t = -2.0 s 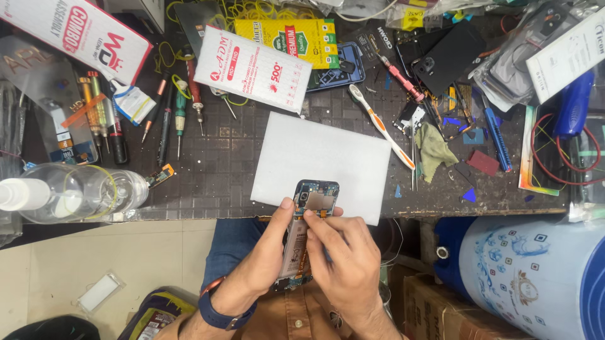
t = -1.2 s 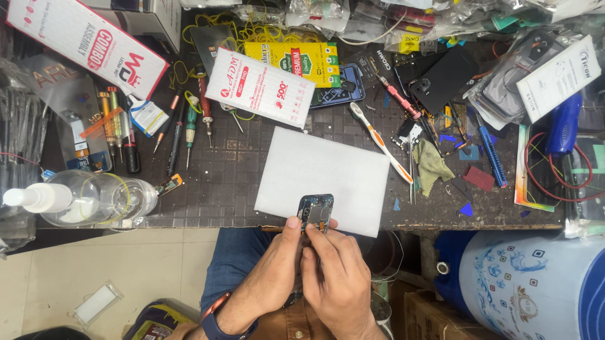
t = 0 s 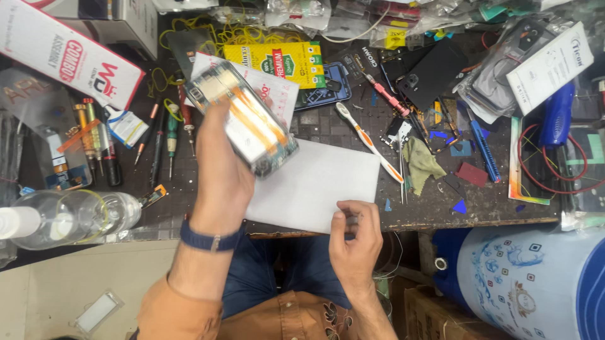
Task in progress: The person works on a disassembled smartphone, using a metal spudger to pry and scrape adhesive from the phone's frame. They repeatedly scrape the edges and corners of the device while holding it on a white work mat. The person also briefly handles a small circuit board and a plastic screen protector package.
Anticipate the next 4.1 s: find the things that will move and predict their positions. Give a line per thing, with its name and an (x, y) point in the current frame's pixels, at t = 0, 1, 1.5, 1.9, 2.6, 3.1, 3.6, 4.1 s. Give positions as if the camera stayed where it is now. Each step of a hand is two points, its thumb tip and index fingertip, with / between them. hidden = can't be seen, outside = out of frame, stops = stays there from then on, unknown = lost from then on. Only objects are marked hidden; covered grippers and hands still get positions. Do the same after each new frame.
disassembled smartphone: (241, 119) (216, 58) (198, 56) (261, 98) (323, 165) (299, 67) (287, 66) (284, 66)
white screen protector package with red print: (248, 92) (248, 92) (248, 92) (248, 92) (248, 92) (248, 92) (215, 99) (222, 99)
left hand: (222, 104)/(249, 94) (220, 43)/(206, 36) (200, 45)/(182, 41) (261, 110)/(243, 94) (321, 190)/(301, 164) (291, 161)/(263, 149) (257, 145)/(266, 133) (265, 122)/(272, 130)
right hand: (339, 212)/(340, 206) (333, 211)/(335, 206) (334, 211)/(335, 205) (336, 212)/(338, 206) (358, 192)/(355, 174) (342, 76)/(330, 76) (322, 67)/(328, 59) (315, 80)/(332, 62)

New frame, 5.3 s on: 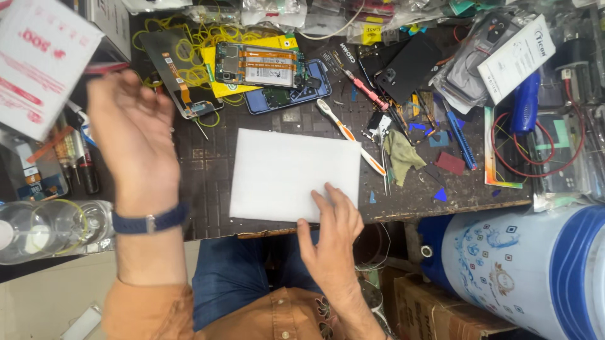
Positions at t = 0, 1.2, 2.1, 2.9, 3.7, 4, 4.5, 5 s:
disassembled smartphone: (259, 65) (259, 65) (259, 65) (267, 66) (303, 119) (284, 182) (284, 185) (275, 183)
white screen protector package with red print: (36, 64) (70, 124) stops
white foam work mat: (296, 177) (289, 183) (281, 178) stops
left hand: (108, 74)/(118, 78) (239, 189)/(233, 184) (248, 195)/(243, 190) (249, 194)/(244, 188) (231, 186)/(213, 179) (244, 206)/(252, 197) (276, 190)/(274, 189) (271, 183)/(263, 188)
right hand: (301, 223)/(315, 195) (300, 228)/(313, 200) (305, 220)/(320, 192) (269, 99)/(275, 45) (348, 116)/(287, 110) (326, 171)/(290, 167) (339, 192)/(299, 202) (385, 188)/(383, 183)

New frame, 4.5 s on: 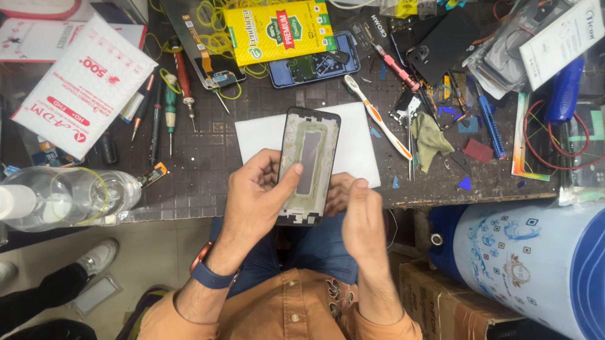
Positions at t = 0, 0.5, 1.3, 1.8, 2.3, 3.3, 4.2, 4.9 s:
thin metal spudger: (409, 148) (409, 148) (408, 142) (430, 152) (377, 136) (391, 165) (358, 208) (347, 230)
left hand: (299, 169)/(296, 169) (292, 163)/(282, 167) (294, 162)/(281, 166) (292, 163)/(280, 166) (294, 162)/(281, 168) (297, 156)/(284, 166) (302, 157)/(285, 167) (302, 159)/(286, 165)
right hand: (363, 175)/(319, 184) (408, 173)/(406, 169) (408, 163)/(415, 164) (426, 165)/(437, 171) (381, 164)/(365, 167) (372, 177)/(365, 176) (338, 205)/(342, 201) (332, 209)/(336, 208)

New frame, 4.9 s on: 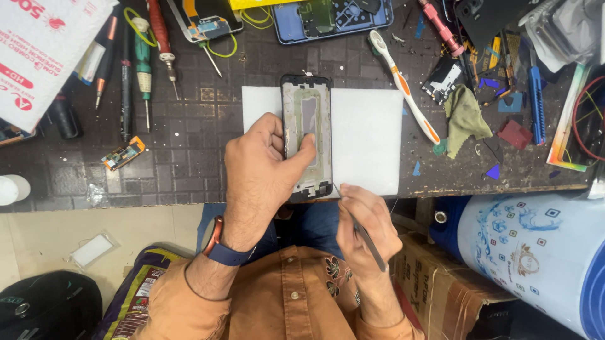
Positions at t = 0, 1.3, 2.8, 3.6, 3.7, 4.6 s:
thin metal spudger: (361, 229) (372, 196) (376, 167) (377, 151) (377, 151) (374, 92)
right hand: (342, 196)/(347, 197) (349, 175)/(350, 168) (351, 152)/(353, 146) (353, 140)/(355, 136) (351, 146)/(355, 141) (349, 90)/(353, 82)

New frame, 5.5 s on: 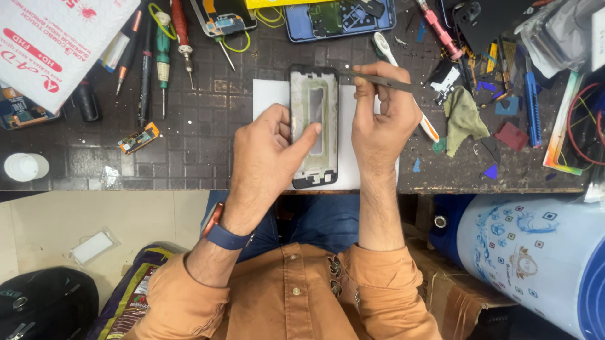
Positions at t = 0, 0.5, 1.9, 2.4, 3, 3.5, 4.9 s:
disassembled smartphone: (314, 127) (278, 123) (275, 131) stops
thin metal spudger: (386, 82) (395, 82) (368, 179) (368, 149) (370, 142) (369, 140) (380, 131)
left hand: (317, 126)/(296, 132) (312, 145)/(296, 126) (307, 140)/(292, 132) stops
right hand: (361, 74)/(367, 70) (363, 72)/(372, 66) (335, 169)/(338, 165) (341, 146)/(344, 141) (342, 146)/(343, 138) (339, 150)/(339, 146) (349, 137)/(349, 132)

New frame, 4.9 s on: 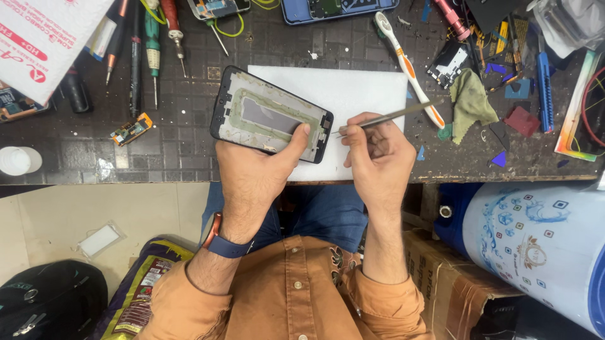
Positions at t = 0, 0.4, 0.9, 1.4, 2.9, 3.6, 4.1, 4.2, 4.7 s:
disassembled smartphone: (271, 115) (283, 124) (323, 116) (328, 124) (324, 125) stops
thin metal spudger: (383, 118) (412, 130) (445, 144) (449, 146) (388, 199) (397, 182) (400, 183) (399, 185) (385, 167)
left hand: (304, 127)/(289, 117) (315, 138)/(306, 141) (345, 148)/(343, 137) (350, 164)/(337, 137) (356, 157)/(362, 114) (356, 158)/(361, 114) (358, 157)/(361, 114) (359, 158)/(362, 114) (348, 161)/(355, 112)
right hand: (350, 125)/(350, 120) (374, 129)/(374, 125) (423, 135)/(421, 127) (428, 139)/(421, 129) (376, 167)/(385, 177) (382, 151)/(390, 160) (384, 153)/(395, 158) (384, 156)/(395, 160) (353, 130)/(363, 126)

